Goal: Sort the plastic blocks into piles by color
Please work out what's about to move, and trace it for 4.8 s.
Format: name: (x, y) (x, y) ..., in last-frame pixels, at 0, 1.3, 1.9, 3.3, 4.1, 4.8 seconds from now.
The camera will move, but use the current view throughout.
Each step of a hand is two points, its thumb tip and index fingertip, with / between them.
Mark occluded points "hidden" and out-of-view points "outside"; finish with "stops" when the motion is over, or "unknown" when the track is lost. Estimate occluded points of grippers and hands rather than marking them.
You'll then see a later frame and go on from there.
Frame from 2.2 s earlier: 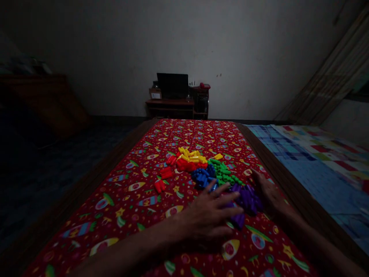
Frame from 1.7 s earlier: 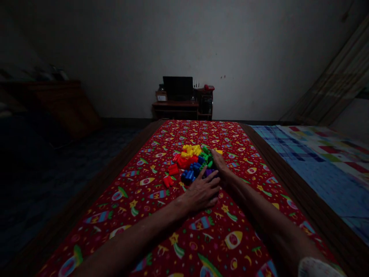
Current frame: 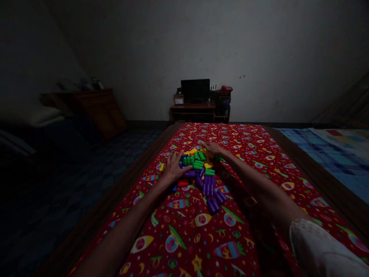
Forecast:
heap of multicolored plastic blocks: (197, 172) (199, 182) (198, 183) (186, 184) (183, 179) (184, 176)
left hand: (190, 166)/(182, 152) (189, 178)/(184, 159) (197, 154)/(196, 151) (217, 236)/(228, 218) (176, 227)/(181, 199) (160, 176)/(156, 162)
right hand: (198, 144)/(199, 146) (191, 159)/(186, 158) (206, 162)/(201, 158) (195, 152)/(190, 152) (200, 165)/(197, 154) (246, 161)/(240, 161)

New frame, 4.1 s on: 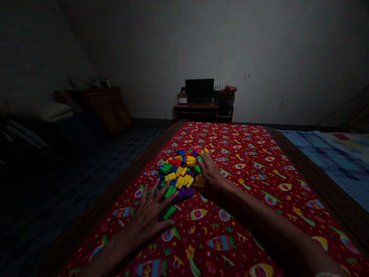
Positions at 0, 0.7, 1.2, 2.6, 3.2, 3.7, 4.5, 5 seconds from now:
heap of multicolored plastic blocks: (181, 175) (182, 173) (198, 176) (211, 186) (220, 182) (214, 183) (215, 174) (217, 179)
left hand: (173, 220)/(178, 194) (160, 172)/(156, 158) (186, 162)/(191, 157) (187, 202)/(184, 173) (230, 188)/(223, 158) (174, 172)/(173, 163) (237, 199)/(244, 181) (197, 165)/(199, 162)
right hand: (198, 162)/(196, 152) (242, 160)/(237, 160) (264, 170)/(258, 169) (262, 167)/(256, 170) (249, 173)/(241, 168) (254, 172)/(244, 168) (252, 172)/(243, 167) (245, 175)/(238, 167)

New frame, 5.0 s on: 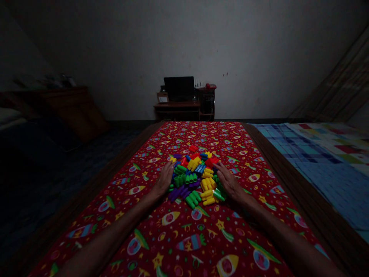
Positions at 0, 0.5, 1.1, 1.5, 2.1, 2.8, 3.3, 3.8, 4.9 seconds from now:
heap of multicolored plastic blocks: (194, 179) (197, 180) (201, 184) (197, 187) stops
yellow plastic block: hidden hidden hidden hidden (203, 156) (248, 146) stops
left hand: (170, 168)/(175, 164) (183, 142)/(185, 142) (194, 164)/(200, 159) (184, 168)/(188, 161) (174, 167)/(180, 166) (175, 167)/(180, 168) stops
right hand: (217, 173)/(212, 165) (224, 167)/(217, 162) (227, 165)/(221, 160) (213, 174)/(209, 165) (207, 161)/(202, 151) (245, 147)/(242, 144) (216, 152)/(212, 154) (214, 161)/(209, 156) (195, 168)/(188, 162)

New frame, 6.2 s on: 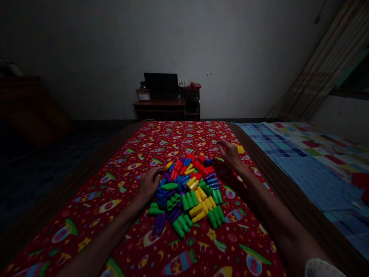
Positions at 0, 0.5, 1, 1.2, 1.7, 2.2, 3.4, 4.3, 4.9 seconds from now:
yellow plastic block: (168, 165) (165, 164) (217, 145) (222, 147) (233, 152) (233, 152) (233, 152) hidden hidden
yellow plastic block: (189, 172) (189, 172) (189, 172) (189, 172) (191, 166) (193, 160) hidden hidden hidden
yellow plastic block: hidden hidden hidden hidden hidden hidden (182, 161) (227, 150) (227, 150)
left hand: (160, 173)/(164, 168) (166, 163)/(166, 158) (181, 174)/(185, 171) (185, 182)/(190, 177) (184, 182)/(189, 178) (187, 184)/(192, 179) (183, 173)/(182, 167) (182, 179)/(186, 168) (183, 173)/(177, 168)
right hand: (219, 148)/(215, 147) (183, 173)/(176, 169) (214, 148)/(212, 144) (230, 148)/(229, 148) (190, 175)/(187, 176) (196, 162)/(192, 161) (185, 165)/(186, 163) (231, 148)/(227, 147) (184, 185)/(175, 175)

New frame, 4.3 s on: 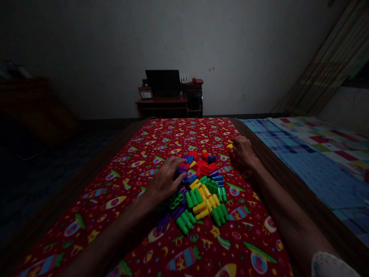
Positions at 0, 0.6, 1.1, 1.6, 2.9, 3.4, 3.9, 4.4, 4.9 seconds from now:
green plastic block: hidden (175, 169) (226, 137) (232, 144) (232, 144) (218, 146) (193, 149) (191, 176) (191, 176)
yellow plastic block: (195, 185) hidden hidden (190, 179) (238, 150) (238, 150) (238, 150) hidden hidden
yellow plastic block: hidden hidden hidden (194, 202) (200, 196) (200, 195) (186, 171) (224, 141) (234, 144)
left hand: (185, 176)/(188, 165) (186, 170)/(179, 165) (202, 213)/(209, 201) (188, 182)/(189, 175) (196, 202)/(203, 194) (199, 201)/(205, 194) (187, 175)/(179, 159) (185, 182)/(186, 180) (187, 186)/(185, 181)
right hand: (234, 144)/(230, 143) (186, 182)/(177, 172) (229, 141)/(229, 139) (228, 145)/(228, 145) (242, 142)/(240, 142) (229, 148)/(225, 143) (195, 161)/(188, 152) (225, 140)/(222, 138) (234, 138)/(231, 137)

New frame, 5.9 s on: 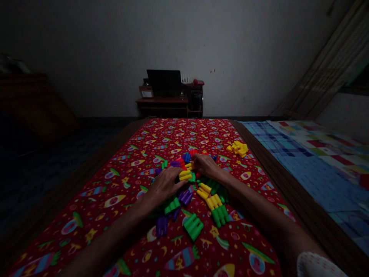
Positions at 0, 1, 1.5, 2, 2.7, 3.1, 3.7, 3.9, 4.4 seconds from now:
yellow plastic block: (189, 166) (234, 142) (230, 142) (228, 144) stops
yellow plastic block: (185, 175) (186, 172) (184, 169) (190, 156) (223, 153) (237, 152) (237, 152) hidden hidden
yellow plastic block: (204, 191) (204, 191) (204, 191) (204, 191) (204, 191) (206, 180) (210, 165) (211, 160) (236, 146)
left hand: (186, 181)/(185, 177) (184, 178)/(185, 167) (184, 175)/(181, 169) (183, 172)/(181, 162) (164, 163)/(168, 162) (155, 165)/(159, 164) stops
right hand: (196, 166)/(192, 163) (236, 142)/(236, 143) (236, 138)/(235, 139) (195, 161)/(195, 162) (222, 151)/(222, 151) (197, 197)/(193, 193) (202, 188)/(196, 185) (211, 158)/(212, 158) (237, 145)/(236, 144)

